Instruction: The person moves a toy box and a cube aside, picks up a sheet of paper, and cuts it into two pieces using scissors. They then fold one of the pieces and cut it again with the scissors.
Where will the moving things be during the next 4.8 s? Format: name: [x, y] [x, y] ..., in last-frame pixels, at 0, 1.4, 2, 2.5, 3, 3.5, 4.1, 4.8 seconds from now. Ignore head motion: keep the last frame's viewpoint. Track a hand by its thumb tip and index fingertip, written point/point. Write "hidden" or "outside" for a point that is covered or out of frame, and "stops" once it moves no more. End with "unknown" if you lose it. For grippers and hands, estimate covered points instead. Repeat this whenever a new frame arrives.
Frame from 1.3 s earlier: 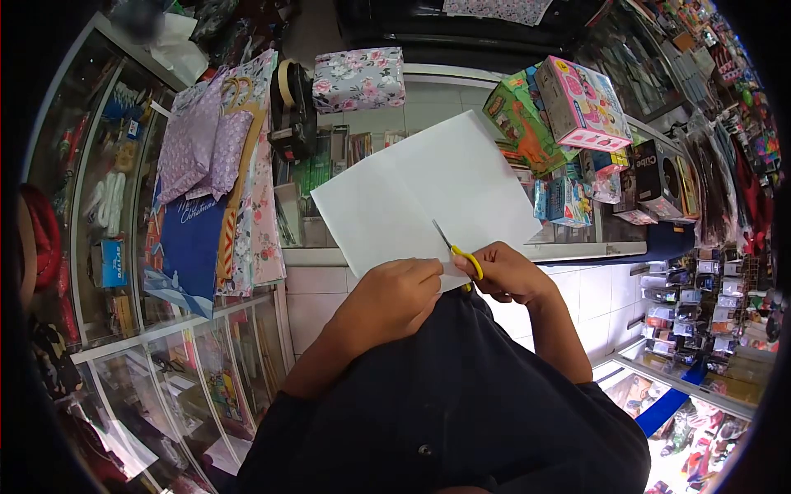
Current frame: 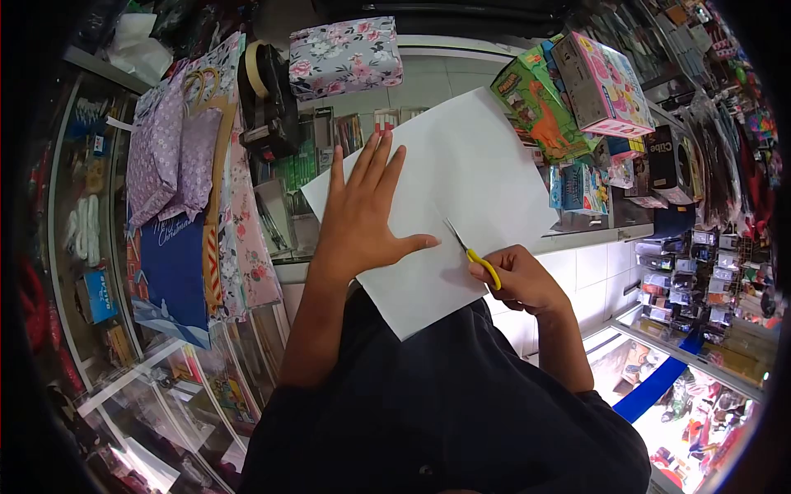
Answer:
yellow-handled scissors: [471, 254] [474, 254] [471, 252] [468, 253] [468, 246] [467, 245] stops

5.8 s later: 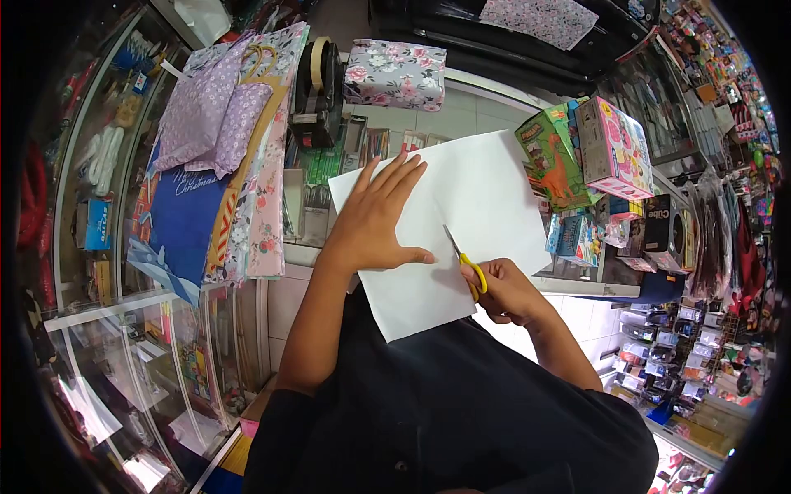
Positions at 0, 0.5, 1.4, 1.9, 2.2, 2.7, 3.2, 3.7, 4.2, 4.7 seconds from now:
white paper sheet with purple patterned back: [439, 226] [438, 227] [445, 210] [451, 201] [455, 203] [455, 200] [452, 200] [449, 204] stops
yellow-handled scissors: [463, 258] [462, 256] [461, 247] [463, 240] stops
right hand: [458, 266]/[485, 297] [457, 267]/[479, 292] [453, 258]/[475, 285] [456, 250]/[478, 278] [458, 248]/[476, 277] [462, 246]/[477, 281] [458, 243]/[478, 282] [458, 247]/[483, 280] [463, 249]/[473, 279] [465, 251]/[475, 278]

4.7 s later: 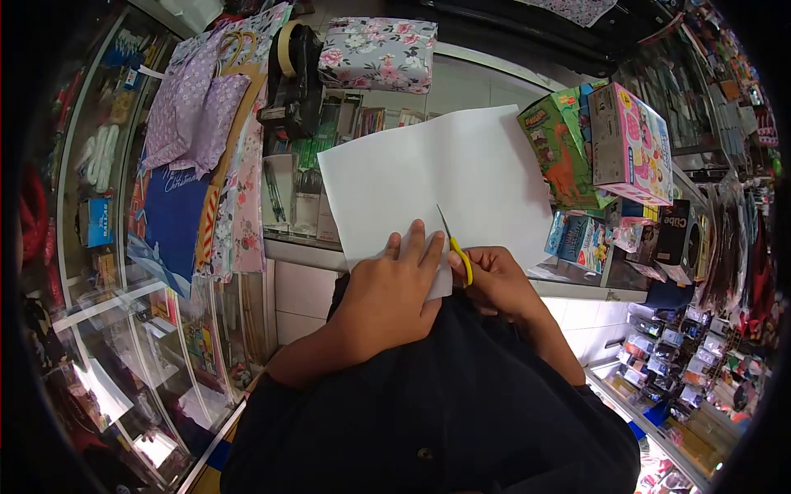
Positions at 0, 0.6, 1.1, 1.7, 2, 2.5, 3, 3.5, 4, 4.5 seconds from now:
left hand: [427, 293]/[433, 235] [414, 207]/[416, 156] [364, 267]/[407, 216] [407, 290]/[423, 254] [397, 293]/[417, 256] [409, 310]/[438, 273] [393, 154]/[392, 123] [434, 147]/[419, 103] [430, 152]/[423, 113] [432, 152]/[425, 112]
right hand: [449, 253]/[459, 282] [448, 248]/[468, 286] [450, 242]/[471, 282] [447, 244]/[474, 281] [453, 237]/[472, 280] [451, 236]/[472, 273] [443, 243]/[467, 272] [439, 251]/[461, 271] stops

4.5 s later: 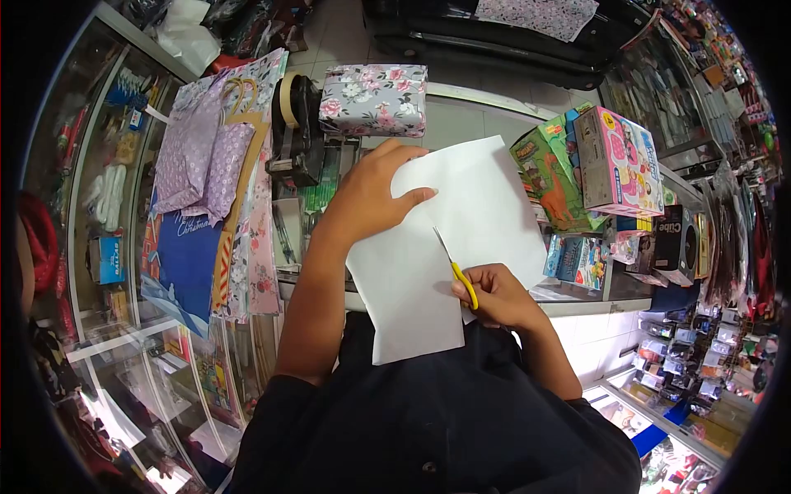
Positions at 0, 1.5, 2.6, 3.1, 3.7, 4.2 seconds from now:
yellow-handled scissors: [455, 268] [447, 261] [445, 257] [439, 247] stops
left hand: [431, 194]/[422, 156] [417, 251]/[428, 170] [412, 251]/[423, 165] [407, 252]/[425, 162] unknown
right hand: [445, 284]/[469, 305] [439, 272]/[459, 297] [439, 265]/[459, 299] [431, 255]/[455, 287] [433, 259]/[449, 284] [433, 256]/[460, 288]

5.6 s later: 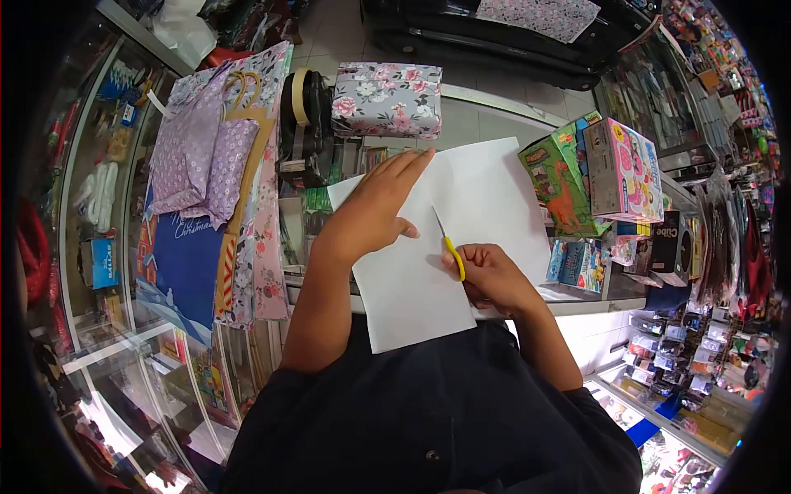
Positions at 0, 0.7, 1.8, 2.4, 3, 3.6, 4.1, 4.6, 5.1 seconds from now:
white paper sheet with purple patterned back: [440, 235] [446, 221] [460, 223] [456, 230] [442, 231] [440, 240] [441, 230] [446, 240] [447, 237]
yellow-handled scissors: [449, 243] [451, 238] [460, 239] [463, 242] [466, 234] [470, 228] [468, 229] [458, 234] [458, 233]
left hand: [410, 230]/[431, 149] [410, 235]/[430, 152] [417, 203]/[421, 168] [434, 267]/[451, 245] [435, 267]/[446, 239] [432, 285]/[444, 242] [423, 329]/[453, 270] [408, 325]/[426, 242] [401, 326]/[415, 242]
right hand: [441, 255]/[464, 278] [445, 248]/[468, 276] [452, 240]/[480, 272] [454, 244]/[475, 277] [468, 236]/[478, 270] [473, 226]/[478, 261] [470, 230]/[472, 262] [453, 240]/[468, 270] [456, 238]/[467, 269]

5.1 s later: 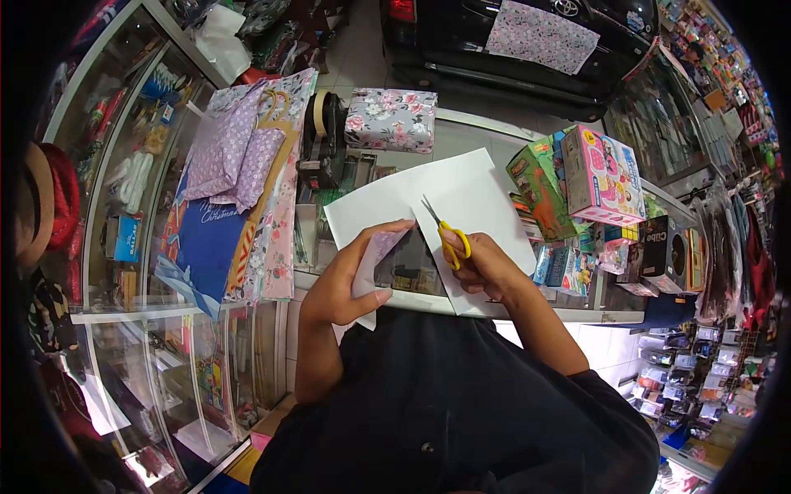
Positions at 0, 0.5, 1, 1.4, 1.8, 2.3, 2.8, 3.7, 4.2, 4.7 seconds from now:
white paper sheet with purple patterned back: [428, 222] [422, 217] [422, 221] [421, 217] [407, 227] [400, 240] [428, 204] [443, 147] [353, 71] [362, 48]
yellow-handled scissors: [444, 228] [433, 231] [428, 227] [425, 223] [425, 241] [429, 258] [458, 256] [467, 221] [434, 164] [444, 142]
left hand: [384, 297]/[401, 226] [391, 297]/[408, 228] [399, 305]/[424, 247] [412, 316]/[435, 257] [391, 199]/[384, 148] [395, 193]/[366, 162] [441, 173]/[444, 136] [449, 126]/[472, 73] [349, 59]/[355, 0] [358, 57]/[352, 1]
right hand: [440, 231]/[452, 263] [433, 223]/[444, 265] [429, 220]/[438, 262] [421, 229]/[439, 261] [415, 255]/[432, 270] [423, 285]/[437, 282] [448, 298]/[452, 277] [457, 265]/[463, 245] [437, 201]/[448, 188] [450, 181]/[461, 162]

